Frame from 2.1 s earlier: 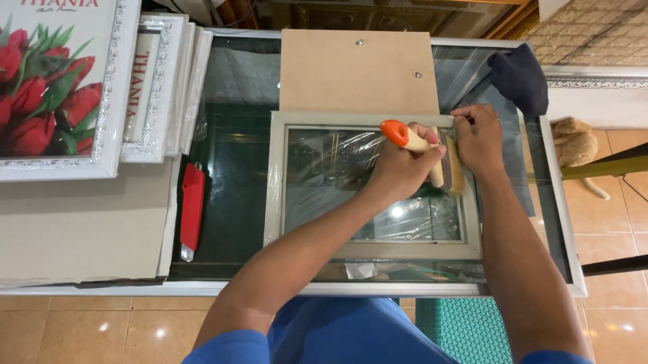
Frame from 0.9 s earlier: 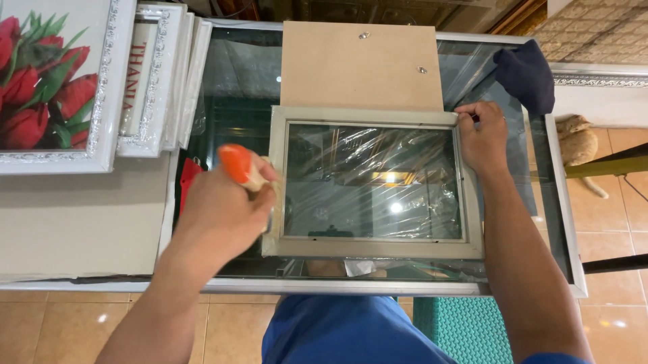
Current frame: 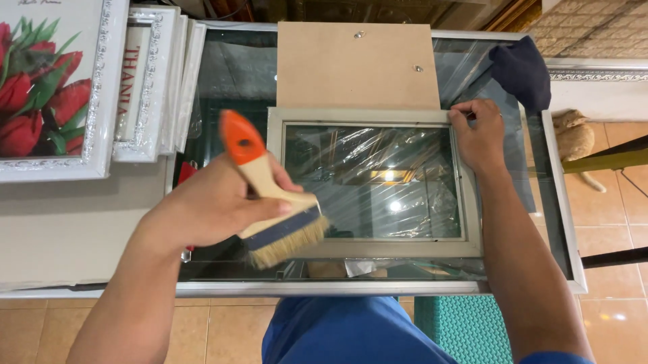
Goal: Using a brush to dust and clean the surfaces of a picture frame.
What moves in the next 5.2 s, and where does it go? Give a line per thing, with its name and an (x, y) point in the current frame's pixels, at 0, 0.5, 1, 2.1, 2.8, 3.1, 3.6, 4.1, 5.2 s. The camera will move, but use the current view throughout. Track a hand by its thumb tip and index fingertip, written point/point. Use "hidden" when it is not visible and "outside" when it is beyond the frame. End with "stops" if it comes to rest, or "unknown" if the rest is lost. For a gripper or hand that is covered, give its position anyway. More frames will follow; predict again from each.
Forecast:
wide paintbrush with orange-tipped wooden handle: (268, 192) (344, 193) (383, 172) (450, 98) (465, 128) (445, 100) (255, 110) (288, 134) (386, 161)
left hand: (283, 213)/(287, 199) (350, 216)/(360, 198) (384, 189)/(389, 181) (447, 116)/(448, 105) (474, 138)/(475, 126) (462, 96)/(452, 91) (270, 112)/(255, 96) (253, 83)/(260, 95) (288, 118)/(275, 113)
right hand: (454, 115)/(456, 114) (450, 118)/(454, 116) (452, 116)/(455, 114) (449, 116)/(453, 114) (490, 101)/(468, 120) (488, 96)/(461, 109) (451, 110)/(455, 102) (310, 140)/(298, 127) (373, 179)/(352, 152)

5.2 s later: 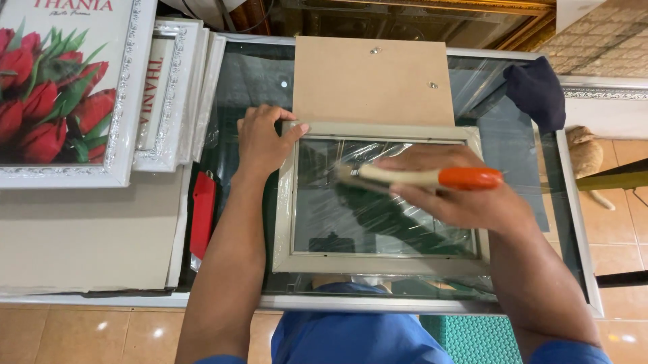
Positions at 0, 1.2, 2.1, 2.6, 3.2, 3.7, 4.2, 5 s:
wide paintbrush with orange-tipped wooden handle: (410, 177) (488, 148) (501, 297) (402, 291) (336, 184) (379, 227) (400, 144) (476, 210)
left hand: (305, 129)/(293, 124) (306, 128)/(293, 124) (307, 127)/(294, 124) (307, 127)/(294, 123) (265, 106)/(276, 98) (290, 118)/(288, 111) (299, 121)/(297, 119) (301, 123)/(295, 124)
right hand: (397, 194)/(377, 168) (485, 165)/(475, 137) (501, 321)/(474, 311) (409, 328)/(381, 296) (346, 208)/(321, 190) (382, 235)/(358, 226) (389, 148)/(386, 130) (464, 215)/(456, 198)

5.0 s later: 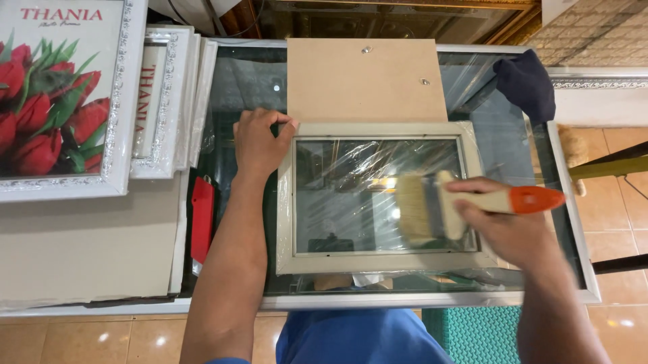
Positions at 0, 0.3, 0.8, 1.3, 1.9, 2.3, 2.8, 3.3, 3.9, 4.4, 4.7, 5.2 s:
wide paintbrush with orange-tipped wooden handle: (471, 203) (521, 231) (505, 119) (374, 169) (344, 139) (527, 120) (323, 244) (570, 223) (533, 273) (360, 138) (297, 139) (305, 125)
left hand: (294, 126)/(288, 127) (293, 127)/(289, 124) (293, 125)/(287, 126) (252, 107)/(254, 95) (266, 111)/(275, 103) (295, 123)/(291, 120) (294, 126)/(289, 124) (294, 127)/(289, 125) (290, 128)/(284, 125) (281, 121)/(279, 109) (283, 136)/(288, 88) (304, 130)/(314, 115)
right hand: (459, 208)/(450, 192) (500, 241)/(483, 202) (510, 131)/(506, 116) (374, 183)/(355, 156) (329, 136)/(329, 145) (524, 123)/(516, 108) (313, 247)/(307, 228) (586, 232)/(582, 200) (549, 292)/(516, 277) (353, 141)/(363, 141) (295, 155)/(296, 132) (429, 132)/(435, 107)

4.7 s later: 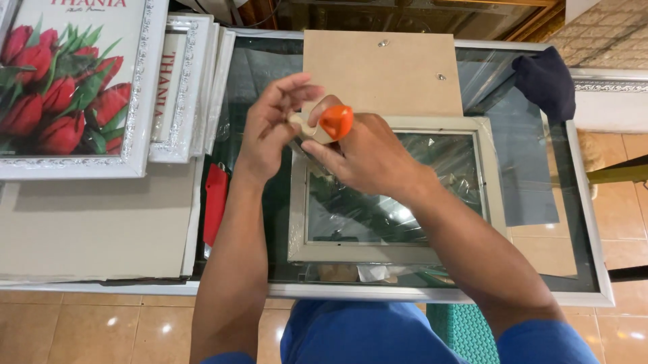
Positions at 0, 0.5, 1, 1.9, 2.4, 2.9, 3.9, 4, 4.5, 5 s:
wide paintbrush with orange-tipped wooden handle: (316, 128) (324, 115) (344, 217) (272, 187) (369, 78) (390, 66) (450, 75) (468, 163) (489, 174) (461, 95)
left hand: (301, 126)/(309, 77) (323, 120)/(333, 105) (356, 240)/(368, 215) (279, 205)/(288, 175) (360, 91)/(372, 76) (387, 83)/(389, 68) (447, 94)/(449, 84) (469, 186)/(472, 171) (484, 188)/(499, 178) (465, 103)/(468, 83)
right hand: (312, 145)/(314, 122) (447, 128)/(454, 103) (472, 123)/(459, 119) (474, 124)/(471, 108) (473, 124)/(468, 116) (480, 124)/(470, 117) (508, 114)/(486, 99) (516, 107)/(489, 91) (555, 109)/(505, 89) (529, 108)/(496, 95)

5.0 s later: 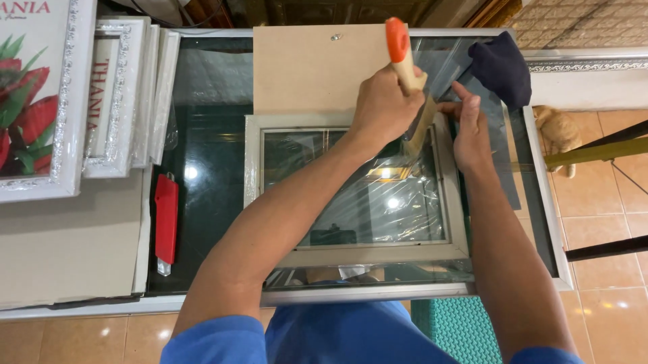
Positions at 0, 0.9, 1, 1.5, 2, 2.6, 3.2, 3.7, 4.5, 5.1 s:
wide paintbrush with orange-tipped wooden handle: (411, 89) (284, 251) (270, 255) (405, 222) (194, 208) (331, 189) (370, 162) (410, 149) (466, 98) (473, 220)
left hand: (415, 97)/(418, 76) (260, 259)/(276, 263) (275, 270)/(290, 251) (415, 235)/(417, 210) (219, 215)/(215, 184) (340, 203)/(342, 196) (376, 167)/(376, 157) (417, 161)/(411, 154) (464, 109)/(480, 80) (260, 122)/(252, 120)
right hand: (479, 99)/(452, 86) (433, 112)/(426, 109) (439, 107)/(426, 109) (447, 103)/(430, 105) (445, 104)/(427, 106) (443, 105)/(430, 109) (445, 105)/(430, 109) (454, 102)/(433, 107) (450, 133)/(459, 88) (467, 229)/(470, 212)

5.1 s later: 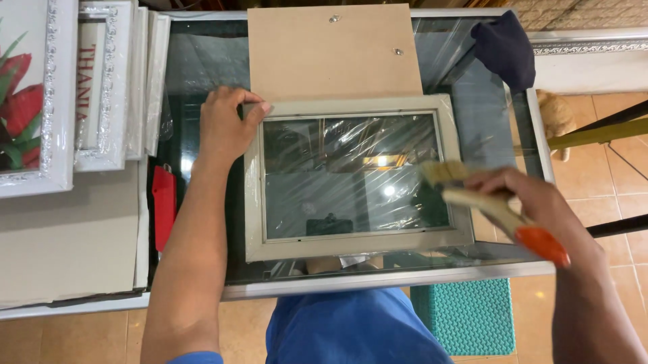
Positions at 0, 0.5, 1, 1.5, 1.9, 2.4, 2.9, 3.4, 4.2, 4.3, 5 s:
wide paintbrush with orange-tipped wooden handle: (486, 204) (391, 156) (472, 98) (291, 134) (268, 340) (489, 238) (443, 178) (510, 262) (313, 154) (296, 140) (398, 107)
left hand: (267, 109)/(259, 107) (256, 103)/(254, 99) (251, 108)/(252, 107) (158, 94)/(220, 71) (189, 93)/(224, 73) (267, 116)/(270, 100) (266, 113)/(266, 103) (264, 112)/(262, 105) (257, 108)/(253, 111) (257, 107)/(255, 110) (263, 106)/(255, 104)
right hand: (480, 214)/(484, 197) (360, 177)/(356, 141) (457, 102)/(454, 78) (285, 137)/(261, 114) outside/(241, 353) (460, 232)/(462, 202) (415, 185)/(416, 152) (496, 280)/(463, 264) (309, 163)/(290, 146) (296, 147)/(281, 130) (381, 112)/(380, 87)

